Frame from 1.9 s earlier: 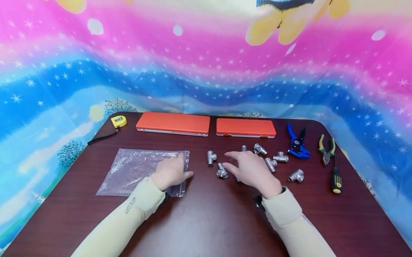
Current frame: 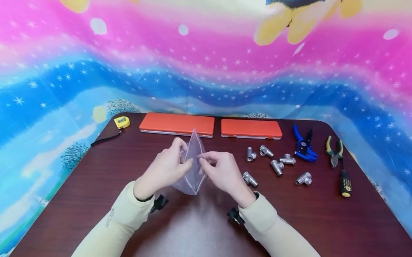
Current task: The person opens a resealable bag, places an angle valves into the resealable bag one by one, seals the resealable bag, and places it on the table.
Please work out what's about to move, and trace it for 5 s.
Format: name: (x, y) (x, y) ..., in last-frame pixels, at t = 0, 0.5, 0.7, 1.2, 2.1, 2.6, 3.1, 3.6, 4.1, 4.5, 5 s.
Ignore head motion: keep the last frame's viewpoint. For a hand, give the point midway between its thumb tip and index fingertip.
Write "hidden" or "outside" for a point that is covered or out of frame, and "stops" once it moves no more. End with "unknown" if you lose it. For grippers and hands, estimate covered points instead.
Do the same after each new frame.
clear resealable plastic bag: (190, 166) (180, 159) (182, 163) (184, 168) (176, 174) (185, 169) (189, 173) stops
left hand: (183, 156) (161, 152) (164, 155) (165, 154) (163, 150) (179, 167) (192, 171) (197, 178) (196, 173) (189, 172) (198, 172)
right hand: (196, 158) (198, 161) (194, 165) (194, 161) (197, 171) (200, 169) (200, 176) (208, 180) (211, 177) (216, 177) (211, 183)

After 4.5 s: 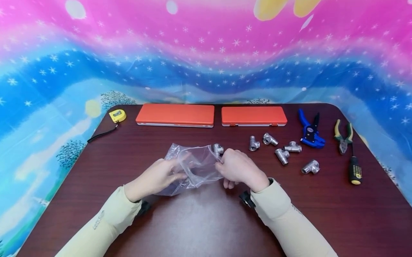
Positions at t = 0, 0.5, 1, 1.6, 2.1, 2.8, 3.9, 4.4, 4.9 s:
silver angle valve: (218, 150) (218, 150) (218, 150) (218, 150) (217, 151) (216, 155) (197, 178) stops
left hand: (188, 168) (197, 168) (201, 169) (193, 173) stops
right hand: (217, 172) (211, 178) (213, 177) (215, 170) (213, 151) (213, 155) (217, 165) (243, 162) (225, 163)

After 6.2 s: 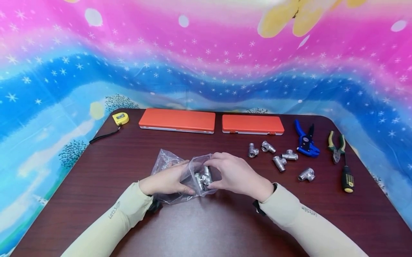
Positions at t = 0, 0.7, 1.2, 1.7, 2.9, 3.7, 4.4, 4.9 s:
silver angle valve: (251, 176) (251, 176) (251, 176) (252, 177) (204, 176) (208, 179) stops
right hand: (203, 176) (203, 174) (250, 172) (249, 176) (202, 177) (220, 169) (247, 148) (246, 154)

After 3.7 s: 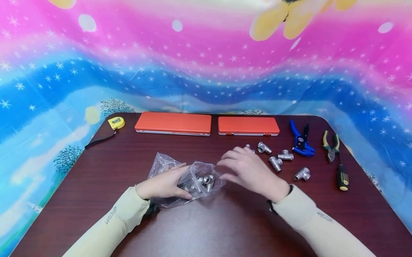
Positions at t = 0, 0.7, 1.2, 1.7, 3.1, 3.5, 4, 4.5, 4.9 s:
silver angle valve: (248, 148) (248, 151) (248, 155) (219, 179) (209, 185) stops
silver angle valve: (263, 148) (263, 148) (263, 148) (263, 148) (263, 148) (264, 149) (264, 142) (229, 175) (203, 177)
right hand: (216, 170) (243, 149) (242, 155) (213, 178) (263, 144) (261, 149) (260, 145) (225, 176) (199, 179)

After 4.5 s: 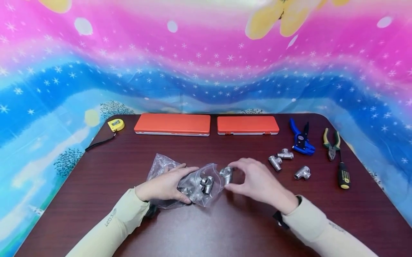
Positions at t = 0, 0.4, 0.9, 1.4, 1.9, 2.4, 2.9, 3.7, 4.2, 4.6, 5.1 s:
silver angle valve: (227, 175) (201, 177) (196, 182) (196, 182) (197, 182) (196, 183) (196, 183) hidden hidden hidden hidden
silver angle valve: (276, 163) (276, 163) (276, 163) (276, 163) (277, 163) (266, 155) (266, 156) (211, 184) (205, 182) stops
right hand: (224, 177) (197, 179) (227, 168) (269, 163) (271, 164) (266, 160) (260, 157) (207, 185) (201, 184) (238, 169) (298, 173)

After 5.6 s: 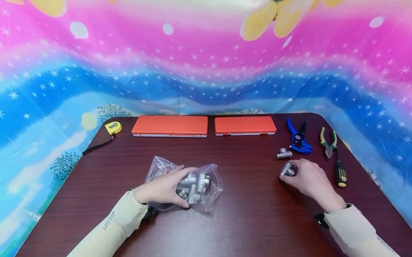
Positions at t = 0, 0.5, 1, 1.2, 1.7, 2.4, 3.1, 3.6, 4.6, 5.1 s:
silver angle valve: (288, 170) (226, 184) (203, 188) (200, 189) hidden hidden hidden hidden hidden hidden
silver angle valve: (284, 154) (284, 154) (284, 154) (284, 154) (284, 154) (285, 153) (281, 154) (227, 180) hidden hidden
left hand: (191, 186) (191, 186) (190, 188) (190, 189) (191, 189) (191, 188) (189, 189) (189, 188) (190, 186) (210, 167)
right hand: (280, 171) (218, 185) (197, 191) (194, 194) (198, 191) (280, 160) (276, 159) (225, 183) (209, 211) (203, 217)

